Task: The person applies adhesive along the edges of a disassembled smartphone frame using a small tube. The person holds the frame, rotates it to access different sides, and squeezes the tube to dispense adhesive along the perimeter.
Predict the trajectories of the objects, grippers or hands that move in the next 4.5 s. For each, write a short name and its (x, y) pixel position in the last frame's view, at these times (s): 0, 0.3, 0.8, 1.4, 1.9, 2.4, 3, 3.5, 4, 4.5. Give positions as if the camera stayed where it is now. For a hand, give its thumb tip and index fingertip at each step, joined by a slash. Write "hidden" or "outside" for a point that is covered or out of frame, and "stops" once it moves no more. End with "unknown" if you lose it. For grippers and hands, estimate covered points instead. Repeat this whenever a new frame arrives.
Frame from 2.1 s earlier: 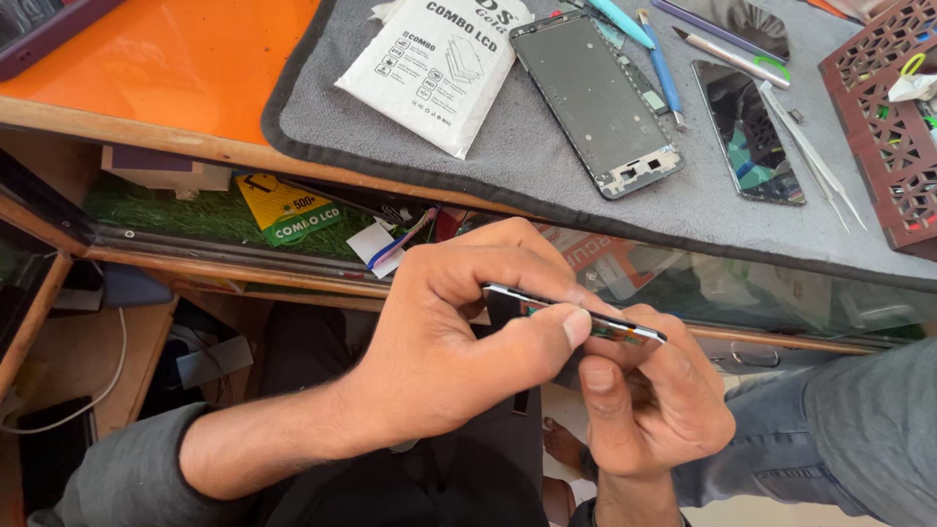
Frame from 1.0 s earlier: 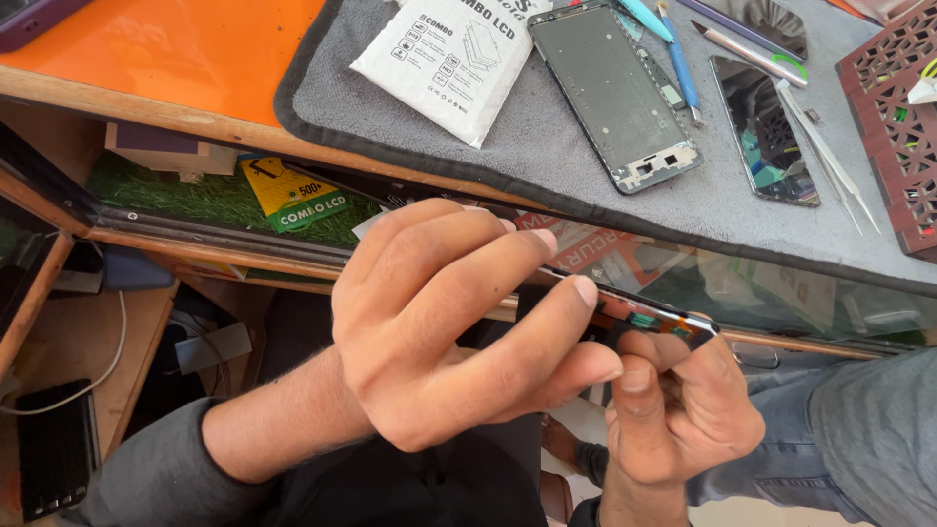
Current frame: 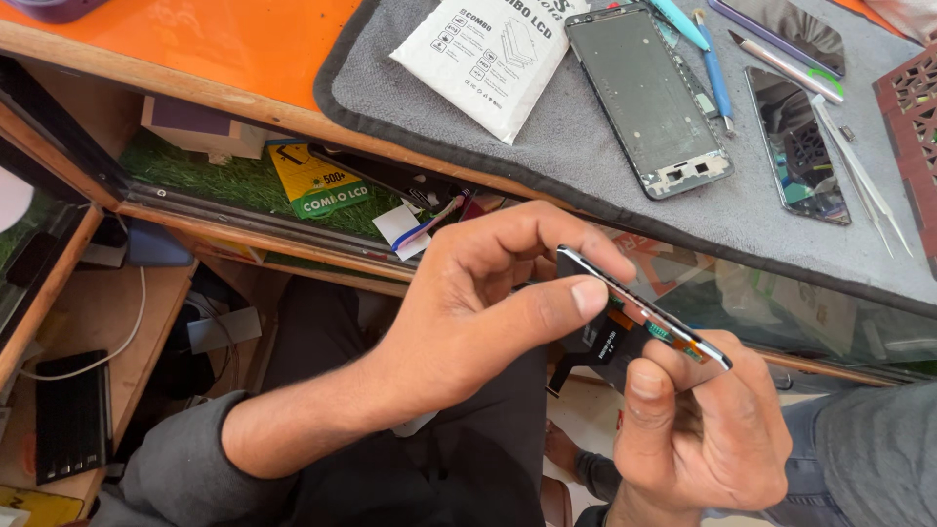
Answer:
replacement LCD screen with flex cable: (622, 322) (619, 327) (622, 333) (653, 323) (630, 320) (642, 326) (641, 334) (609, 298) (602, 303) (587, 313)
left hand: (586, 294)/(606, 282) (583, 302)/(598, 304) (590, 290)/(610, 296) (633, 333)/(625, 313) (621, 337)/(598, 255) (595, 328)/(623, 314) (607, 329)/(610, 296) (595, 310)/(601, 258) (587, 319)/(598, 275) (571, 311)/(579, 284)
right hand: (640, 353)/(673, 343) (637, 358)/(683, 335) (635, 354)/(675, 331) (643, 356)/(678, 331) (641, 348)/(665, 336) (629, 350)/(659, 328) (621, 348)/(656, 324) (613, 340)/(649, 317) (611, 344)/(643, 323) (602, 343)/(629, 325)

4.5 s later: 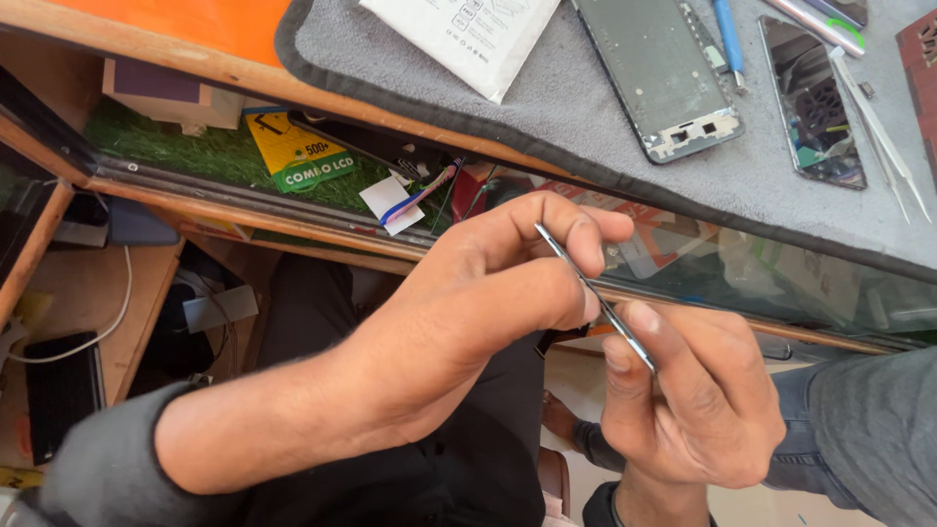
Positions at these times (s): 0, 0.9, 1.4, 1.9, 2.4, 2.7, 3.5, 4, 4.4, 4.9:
replacement LCD screen with flex cable: (597, 297) (611, 296) (607, 298) (601, 285) (604, 287) (602, 291) (583, 296) (595, 304) (593, 298) (595, 317)
left hand: (578, 298)/(588, 266) (600, 318)/(597, 276) (594, 314)/(597, 277) (586, 304)/(583, 254) (605, 319)/(588, 261) (598, 317)/(584, 268) (567, 303)/(586, 238) (576, 317)/(589, 228) (591, 325)/(573, 300) (571, 300)/(581, 291)
right hand: (614, 327)/(645, 307) (624, 327)/(660, 303) (622, 326)/(656, 309) (618, 316)/(653, 290) (618, 321)/(649, 294) (616, 321)/(650, 293) (608, 324)/(629, 304) (613, 328)/(643, 303) (615, 326)/(643, 301) (603, 336)/(634, 309)

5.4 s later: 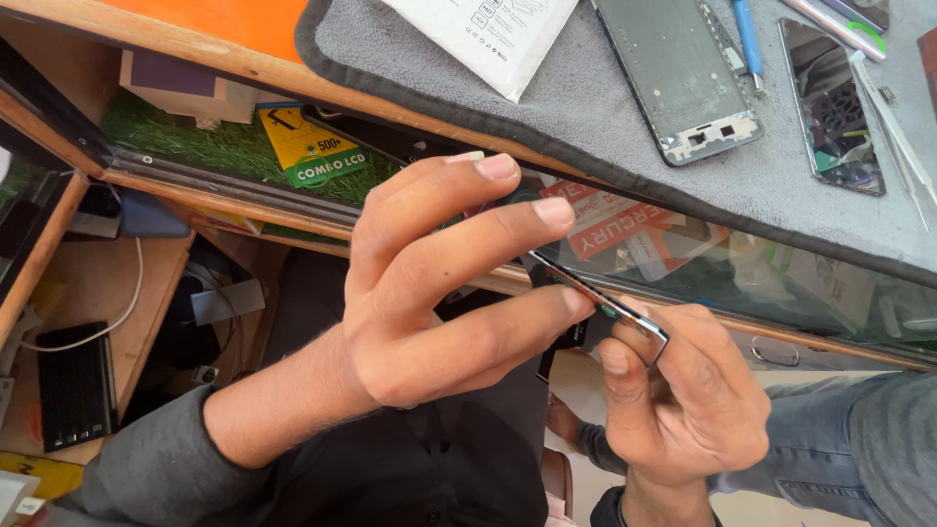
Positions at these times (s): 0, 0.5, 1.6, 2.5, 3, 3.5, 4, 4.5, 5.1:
replacement LCD screen with flex cable: (596, 303) (596, 301) (604, 346) (539, 355) (587, 272) (610, 288) (617, 297) (606, 299) (597, 298)
left hand: (572, 291)/(573, 291) (565, 286)/(578, 283) (577, 294)/(582, 238) (563, 269)/(562, 279) (570, 298)/(530, 300) (585, 303)/(570, 281) (589, 304)/(577, 282) (584, 310)/(573, 285) (580, 311)/(563, 296)
right hand: (608, 327)/(637, 301) (606, 325)/(633, 296) (626, 339)/(635, 301) (593, 281)/(625, 246) (605, 275)/(651, 249) (628, 311)/(612, 254) (628, 311)/(625, 274) (625, 309)/(622, 285) (622, 303)/(615, 284)

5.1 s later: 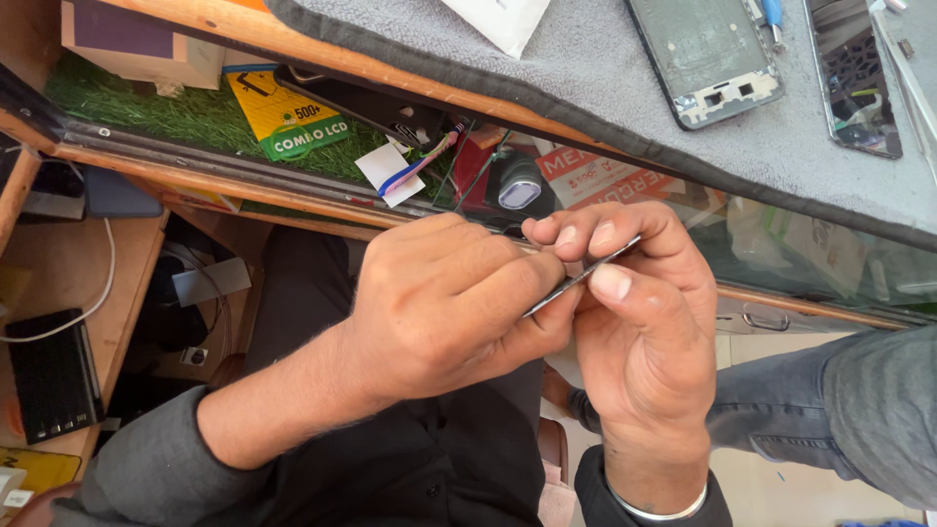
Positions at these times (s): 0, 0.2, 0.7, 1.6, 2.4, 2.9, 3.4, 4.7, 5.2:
replacement LCD screen with flex cable: (583, 275) (578, 276) (523, 353) (513, 354) (744, 445) hidden outside hidden hidden
left hand: (564, 290)/(545, 275) (569, 291)/(547, 275) (525, 247)/(542, 257) (541, 320)/(571, 288) (688, 349)/(769, 345) unknown
right hand: (610, 279)/(603, 259) (606, 276)/(600, 255) (580, 275)/(627, 185) (602, 417)/(634, 227) (794, 496)/(903, 474) unknown

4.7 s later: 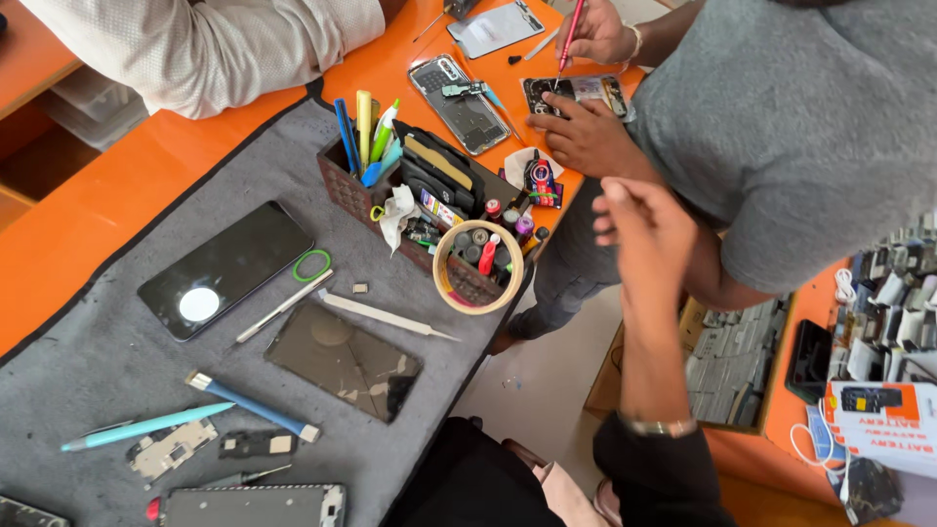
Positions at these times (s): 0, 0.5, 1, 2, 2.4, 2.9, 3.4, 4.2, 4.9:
red and blue adhesive tube: (543, 181) (538, 190) (590, 186) outside outside outside outside outside outside
right hand: (604, 210)/(601, 215) (532, 203)/(556, 203) (581, 197)/(602, 169) outside outside outside outside outside outside

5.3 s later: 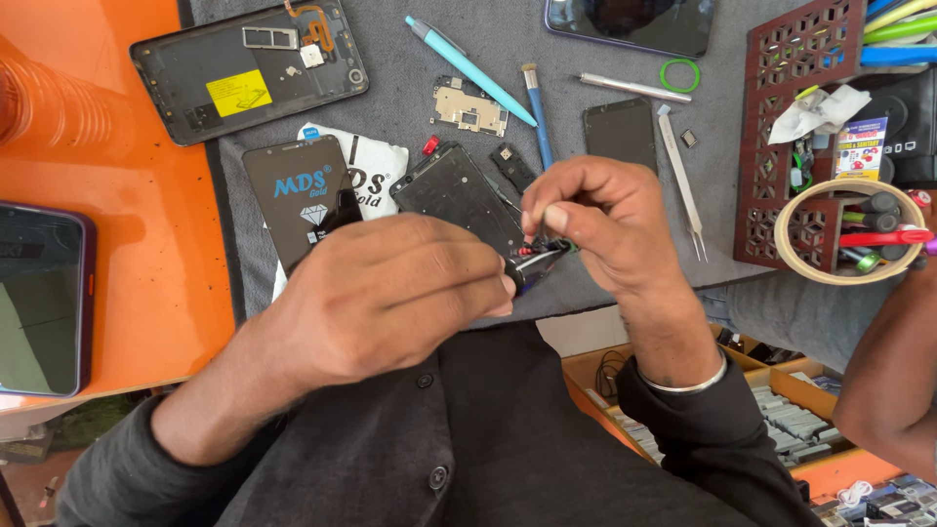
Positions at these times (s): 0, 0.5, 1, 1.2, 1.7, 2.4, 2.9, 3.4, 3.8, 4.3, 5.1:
black smartphone frame: (466, 209) (466, 209) (466, 209) (466, 209) (447, 240) (425, 264) hidden hidden hidden hidden hidden
red and blue adhesive tube: (534, 261) (529, 274) (521, 196) (558, 234) (556, 237) (571, 164) (692, 173) (591, 132) (604, 129) (581, 124) (586, 136)
small black tube cap: (548, 225) (632, 164) (616, 254) hidden hidden hidden hidden hidden hidden hidden hidden
left hand: (489, 306)/(489, 283) (480, 283)/(478, 262) (453, 192)/(447, 169) (496, 229)/(489, 208) (432, 205)/(394, 160) (349, 143)/(429, 124) outside unknown
right hand: (552, 212)/(541, 212) (645, 168)/(623, 167) (660, 194)/(641, 167) (555, 234)/(528, 186) (541, 222)/(560, 185) (543, 146)/(561, 91) (579, 100)/outside (431, 48)/outside (458, 52)/outside (442, 48)/outside (450, 63)/outside

